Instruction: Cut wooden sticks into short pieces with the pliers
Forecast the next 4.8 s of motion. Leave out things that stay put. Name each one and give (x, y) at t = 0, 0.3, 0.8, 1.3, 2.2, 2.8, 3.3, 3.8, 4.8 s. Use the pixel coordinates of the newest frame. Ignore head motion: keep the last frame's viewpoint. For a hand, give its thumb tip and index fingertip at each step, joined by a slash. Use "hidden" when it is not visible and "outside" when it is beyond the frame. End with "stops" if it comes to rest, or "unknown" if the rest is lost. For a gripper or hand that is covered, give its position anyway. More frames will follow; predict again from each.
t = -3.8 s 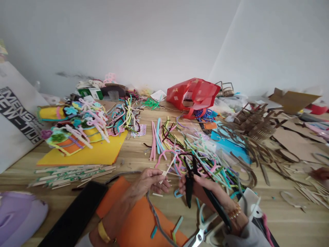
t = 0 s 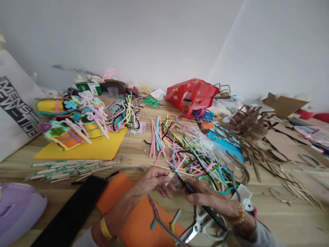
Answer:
black pliers with dark green handles: (188, 187) (185, 187) (184, 188) (184, 189) (185, 190) (186, 186) (181, 188) stops
thin wooden stick: (178, 167) (177, 172) (177, 174) (177, 174) (178, 173) (180, 169) (180, 171) (182, 174) (181, 175)
left hand: (174, 178)/(174, 184) (174, 182)/(174, 182) (177, 183)/(175, 182) (175, 183)/(174, 185) (175, 183)/(173, 189) (176, 176)/(172, 188) (163, 183)/(174, 177) (166, 178)/(171, 177) (162, 178)/(167, 182)
right hand: (189, 198)/(179, 180) (186, 198)/(174, 182) (184, 198)/(173, 185) (186, 200)/(172, 185) (185, 201)/(174, 188) (182, 197)/(180, 194) (177, 194)/(176, 199) (176, 189)/(175, 196) (176, 194)/(176, 201)

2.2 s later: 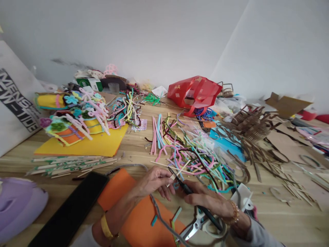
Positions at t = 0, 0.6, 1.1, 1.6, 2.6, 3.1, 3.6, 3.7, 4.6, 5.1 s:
black pliers with dark green handles: (186, 188) (188, 184) (182, 187) (182, 187) (181, 188) (181, 191) (181, 189) (181, 189) (180, 184) (192, 179)
left hand: (177, 181)/(175, 187) (178, 174)/(173, 186) (164, 180)/(175, 175) (167, 175)/(172, 175) (163, 175)/(168, 179) (164, 182)/(174, 180) (162, 179)/(174, 177) (162, 179)/(173, 177) (161, 174)/(165, 176) (169, 159)/(168, 164)
right hand: (187, 199)/(175, 186) (184, 195)/(182, 192) (178, 192)/(178, 197) (177, 187)/(176, 194) (177, 192)/(177, 199) (173, 195)/(173, 200) (171, 188)/(174, 198) (171, 189)/(174, 198) (173, 188)/(176, 195) (193, 184)/(190, 193)

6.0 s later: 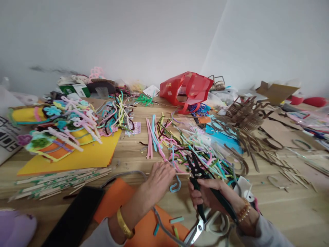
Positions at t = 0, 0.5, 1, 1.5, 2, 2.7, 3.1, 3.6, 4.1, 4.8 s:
black pliers with dark green handles: (200, 178) (188, 166) (181, 166) (179, 166) (180, 176) (181, 192) (179, 193) stops
thin wooden stick: hidden (170, 178) (165, 176) (164, 177) (162, 174) (164, 177) (166, 180) stops
short wooden stick pieces: hidden (164, 183) (161, 181) (160, 181) (158, 180) (159, 182) (161, 185) stops
left hand: (166, 177)/(174, 172) (169, 184)/(168, 191) (166, 180)/(170, 183) (166, 182)/(167, 187) (161, 180)/(163, 186) (163, 183)/(164, 186) (165, 187)/(167, 190) stops
right hand: (199, 182)/(194, 190) (188, 166)/(178, 171) (181, 164)/(170, 170) (180, 165)/(170, 170) unknown

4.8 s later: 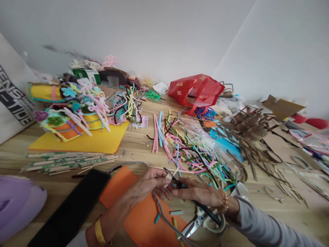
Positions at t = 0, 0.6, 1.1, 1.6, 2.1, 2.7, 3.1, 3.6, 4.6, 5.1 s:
black pliers with dark green handles: (182, 186) (184, 184) (189, 184) (189, 184) (186, 185) (185, 183) (186, 185) (184, 188) (187, 184) (189, 181)
thin wooden stick: (174, 174) (175, 174) (179, 172) (180, 171) (179, 168) (180, 166) hidden hidden hidden hidden
left hand: (172, 181)/(172, 184) (171, 177)/(171, 181) (166, 174)/(166, 177) (166, 177)/(170, 181) (178, 176)/(172, 187) (181, 170)/(178, 178) (180, 169)/(175, 178) (177, 175)/(173, 185) (172, 174)/(176, 173) (178, 171)/(180, 173)
right hand: (173, 195)/(171, 196) (175, 190)/(172, 191) (179, 182)/(183, 193) (180, 183)/(183, 194) (175, 185)/(177, 195) (180, 189)/(180, 192) (181, 192)/(181, 195) (180, 197)/(178, 199) (181, 189)/(183, 192) (185, 184)/(182, 186)

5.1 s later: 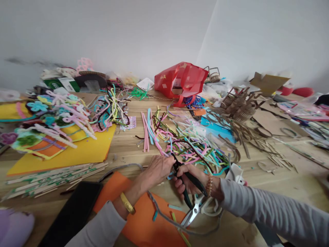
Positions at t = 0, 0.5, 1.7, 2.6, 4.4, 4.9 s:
black pliers with dark green handles: (182, 174) (186, 173) (192, 158) (186, 158) (187, 157) (195, 153)
left hand: (171, 166)/(173, 168) (163, 158)/(164, 163) (173, 145)/(174, 147) (152, 157)/(161, 156) (159, 172)/(162, 171) (150, 164)/(154, 167)
right hand: (178, 178)/(176, 180) (181, 177)/(183, 179) (191, 162)/(187, 163) (187, 158)/(179, 161) (188, 158)/(181, 159) (196, 150)/(189, 153)

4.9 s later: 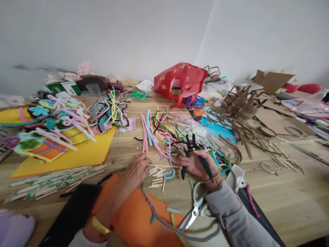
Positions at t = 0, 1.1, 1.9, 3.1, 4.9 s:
black pliers with dark green handles: (193, 155) (192, 156) (191, 156) (198, 155) (185, 161)
left hand: (148, 166)/(153, 169) (149, 169)/(151, 172) (152, 170)/(152, 172) (149, 168)/(145, 173) (159, 168)/(161, 172)
right hand: (194, 152)/(187, 155) (193, 152)/(186, 156) (193, 153)/(185, 156) (205, 157)/(190, 158) (190, 164)/(178, 162)

